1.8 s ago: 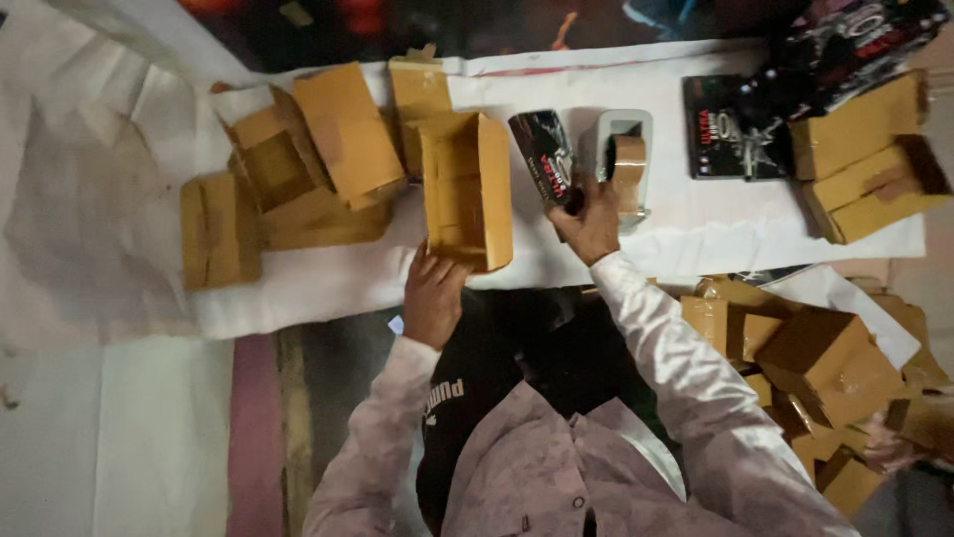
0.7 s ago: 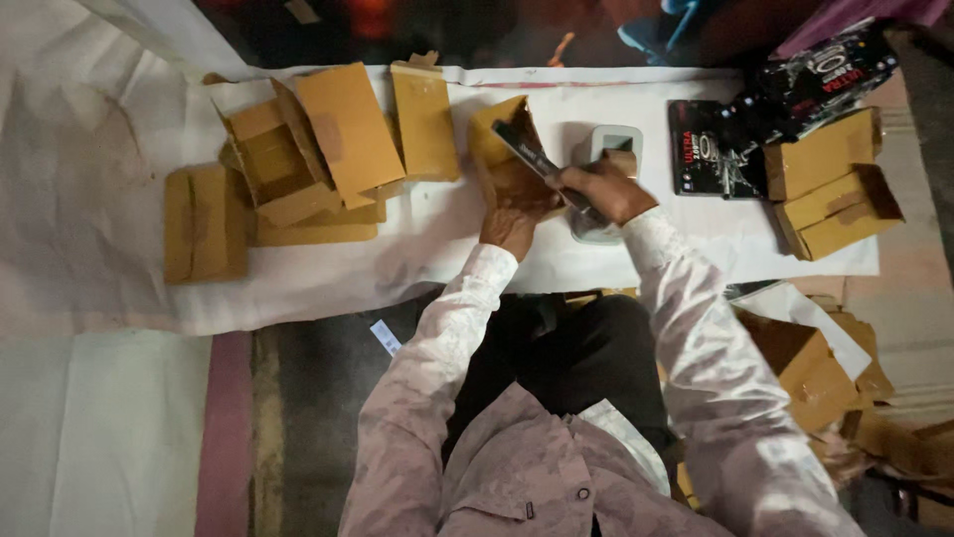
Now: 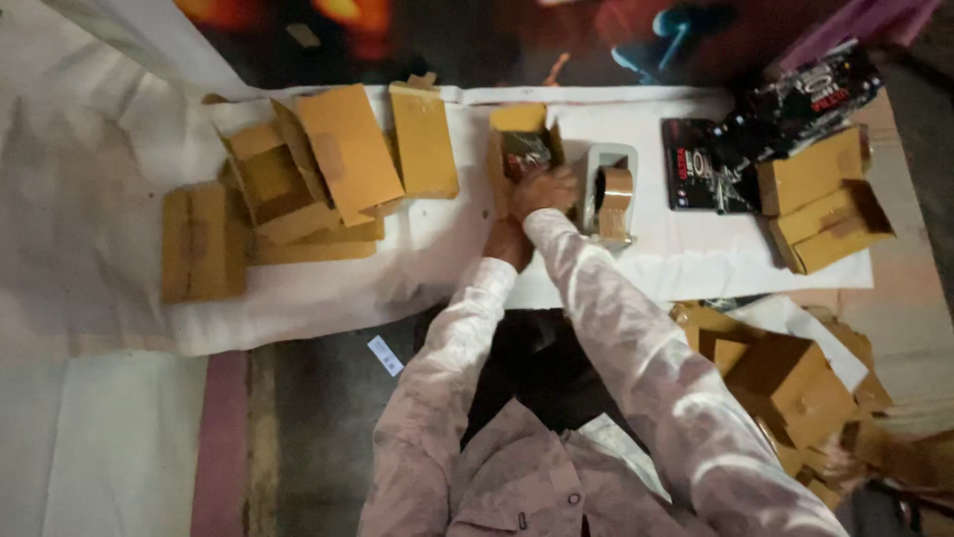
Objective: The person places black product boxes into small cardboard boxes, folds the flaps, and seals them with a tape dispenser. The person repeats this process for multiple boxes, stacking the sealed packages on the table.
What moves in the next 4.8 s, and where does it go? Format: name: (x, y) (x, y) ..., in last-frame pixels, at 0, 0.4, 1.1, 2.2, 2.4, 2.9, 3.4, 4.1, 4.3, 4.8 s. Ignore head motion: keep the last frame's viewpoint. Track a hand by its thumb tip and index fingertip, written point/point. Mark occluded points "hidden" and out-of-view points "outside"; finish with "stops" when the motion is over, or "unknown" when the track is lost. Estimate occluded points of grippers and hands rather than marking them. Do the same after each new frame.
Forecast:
small brown cardboard box: (523, 161) (537, 158) (513, 172) (489, 200) (490, 205) (480, 214) (496, 209) (503, 203) stops
black product box: (523, 157) (528, 156) (508, 173) (482, 194) (480, 199) (469, 212) (507, 200) stops
left hand: (525, 236)/(526, 235) (525, 237)/(527, 238) (534, 237)/(534, 237) (530, 202)/(523, 197) (531, 203)/(518, 194) (510, 203)/(504, 203) (500, 246)/(468, 217) (491, 236)/(472, 215) (491, 238)/(470, 232) (491, 244)/(489, 219)
right hand: (511, 178)/(541, 173) (518, 196)/(528, 174) (516, 211)/(508, 198) (548, 229)/(550, 229) (550, 224)/(551, 224) (548, 227)/(552, 226) (539, 232)/(557, 210) (543, 193)/(542, 183) (540, 193)/(539, 174) (532, 189)/(540, 171)

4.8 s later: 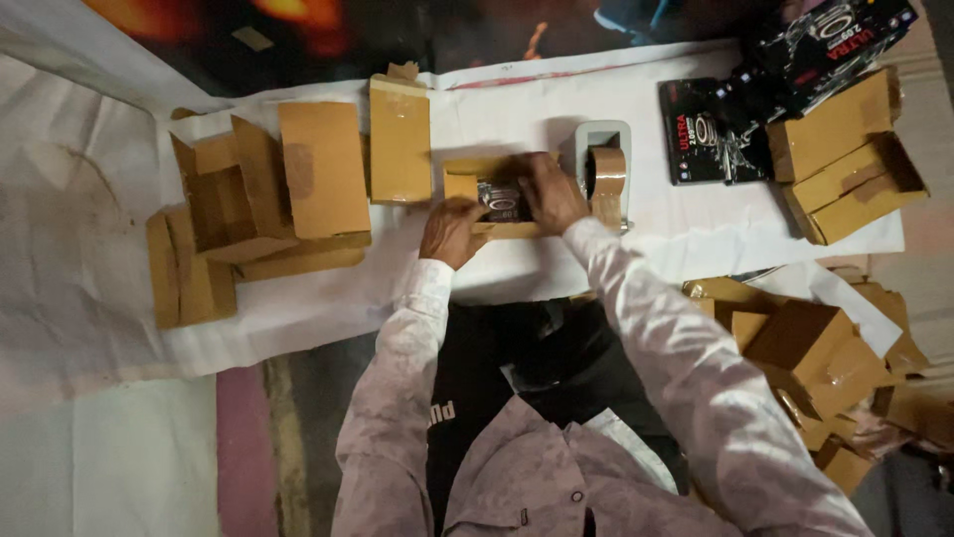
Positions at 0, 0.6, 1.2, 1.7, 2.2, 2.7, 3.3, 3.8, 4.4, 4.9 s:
small brown cardboard box: (501, 198) (509, 198) (495, 192) (487, 191) (491, 194) (496, 186) (494, 172) (513, 169) (526, 199) (520, 195)
left hand: (486, 239)/(481, 213) (507, 226)/(499, 151) (547, 228)/(523, 165) (574, 240)/(511, 170) (569, 235)/(516, 167) (583, 237)/(518, 164) (568, 230)/(519, 155) (533, 207)/(496, 143) (527, 232)/(492, 179) (516, 236)/(507, 179)
right hand: (523, 179)/(530, 159) (531, 205)/(535, 181) (583, 242)/(582, 227) (602, 205)/(606, 211) (591, 227)/(592, 232) (597, 245)/(598, 247) (587, 231)/(590, 237) (557, 249)/(561, 253) (531, 197)/(558, 206) (533, 199)/(560, 208)

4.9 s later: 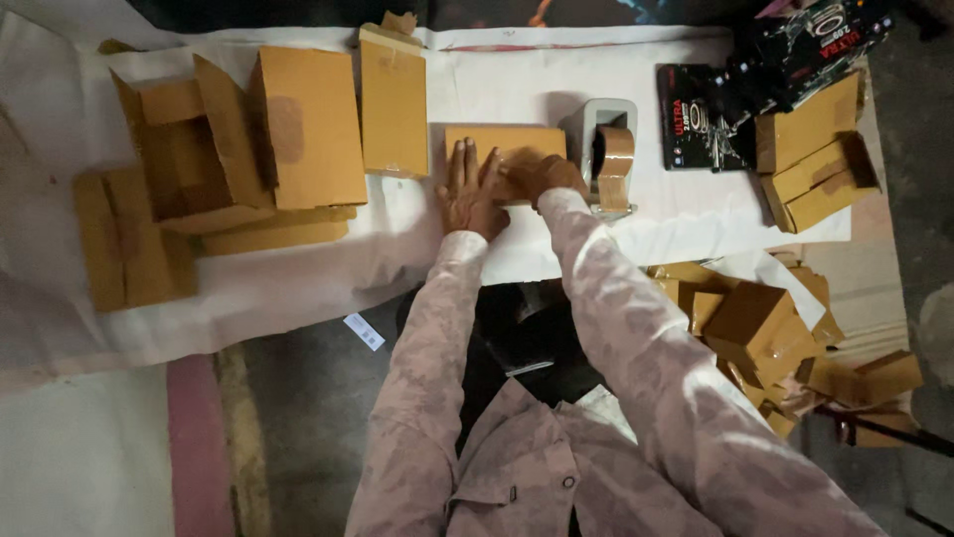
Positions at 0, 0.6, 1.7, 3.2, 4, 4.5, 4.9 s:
small brown cardboard box: (505, 164) (492, 163) (492, 179) (502, 183) (494, 171) (475, 177) (483, 184)
left hand: (500, 208)/(495, 147) (522, 145)/(496, 123) (567, 221)/(524, 132) (545, 231)/(488, 144) (519, 200)/(483, 139) (497, 175)/(442, 157) (516, 198)/(470, 142)
right hand: (517, 169)/(543, 180) (511, 214)/(515, 208) (593, 188)/(602, 194) (536, 173)/(540, 150) (483, 184)/(509, 131) (508, 183)/(520, 192) (517, 223)/(521, 212)

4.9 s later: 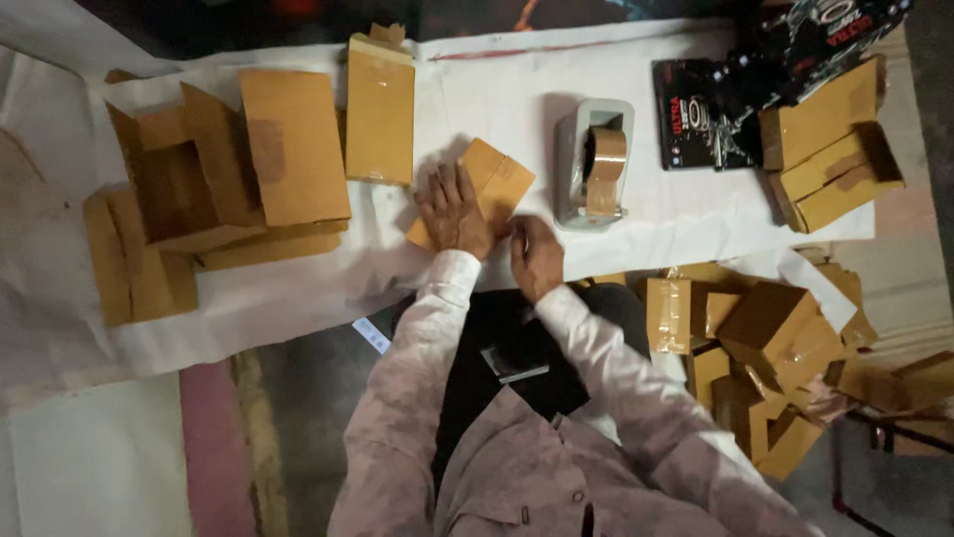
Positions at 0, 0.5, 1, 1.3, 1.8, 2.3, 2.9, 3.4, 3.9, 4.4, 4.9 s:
small brown cardboard box: (471, 198) (459, 199) (482, 210) (482, 206) (482, 203) (478, 213) (496, 209) (488, 208) (491, 214) (496, 201) (490, 212)
left hand: (505, 211)/(456, 157) (484, 238)/(496, 177) (541, 251)/(527, 173) (562, 221)/(523, 156) (561, 218)/(523, 154) (551, 228)/(519, 159) (524, 248)/(501, 172) (520, 248)/(491, 174) (520, 246)/(490, 165) (509, 233)/(459, 163) (507, 242)/(447, 202)
right hand: (507, 236)/(510, 225) (518, 257)/(518, 246) (587, 197)/(603, 198) (594, 193)/(607, 196) (588, 218)/(591, 223) (570, 241)/(572, 242) (553, 179)/(563, 175) (542, 189)/(549, 154) (485, 193)/(502, 146) (478, 175)/(503, 138) (465, 189)/(486, 146)

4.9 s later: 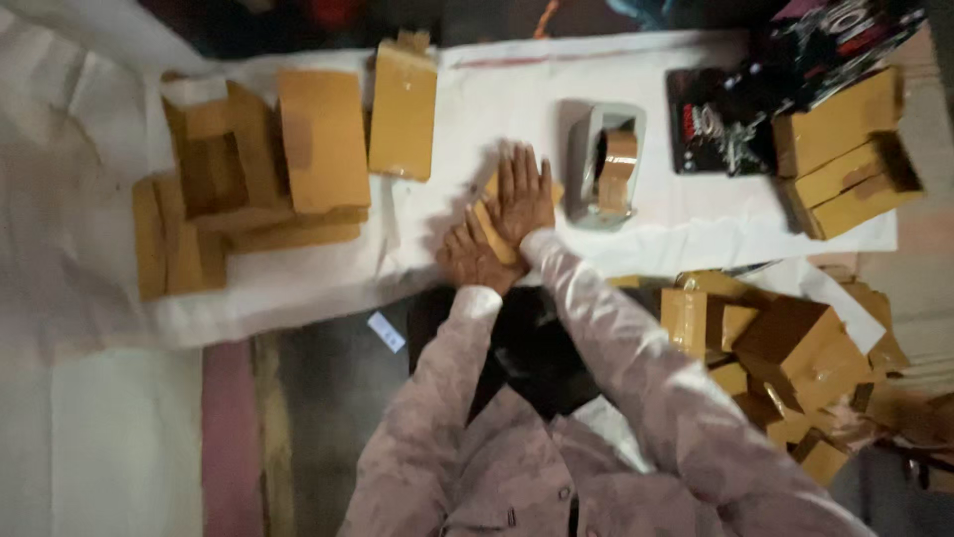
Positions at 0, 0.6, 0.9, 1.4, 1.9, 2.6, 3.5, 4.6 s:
small brown cardboard box: (507, 216) (495, 218) (493, 206) (499, 225) (490, 223) (488, 225) (479, 203) (483, 195)
left hand: (521, 246)/(465, 205) (496, 198)/(481, 167) (488, 176)/(481, 146) (522, 192)/(508, 165) (461, 192)/(441, 196) (472, 183)/(437, 182) (457, 200)/(432, 177) (448, 197)/(437, 202)
right hand: (484, 194)/(506, 154) (498, 177)/(531, 146) (494, 162)/(514, 126) (481, 247)/(500, 213) (495, 211)/(521, 176) (512, 203)/(551, 188) (499, 188)/(512, 161) (497, 176)/(515, 142)

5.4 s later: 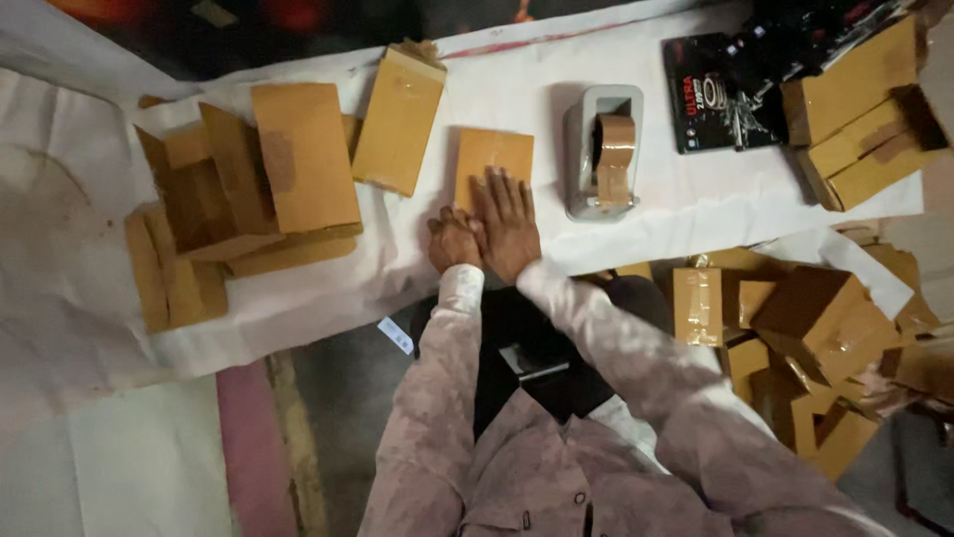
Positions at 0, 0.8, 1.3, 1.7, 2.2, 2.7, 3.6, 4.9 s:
small brown cardboard box: (490, 188) (496, 193) (491, 217) (486, 229) (673, 310) (716, 450) (734, 407) hidden
left hand: (459, 213)/(453, 218) (463, 212)/(456, 215) (442, 200)/(425, 199) (448, 228)/(427, 218) (552, 291)/(548, 272) (526, 347)/(517, 336) (530, 334)/(519, 328) (519, 317)/(515, 309)
right hand: (476, 227)/(487, 185) (501, 273)/(493, 227) (491, 193)/(542, 157) (523, 217)/(545, 185) (726, 350)/(712, 339) (730, 447)/(712, 450) (752, 403)/(741, 397) (598, 199)/(688, 166)

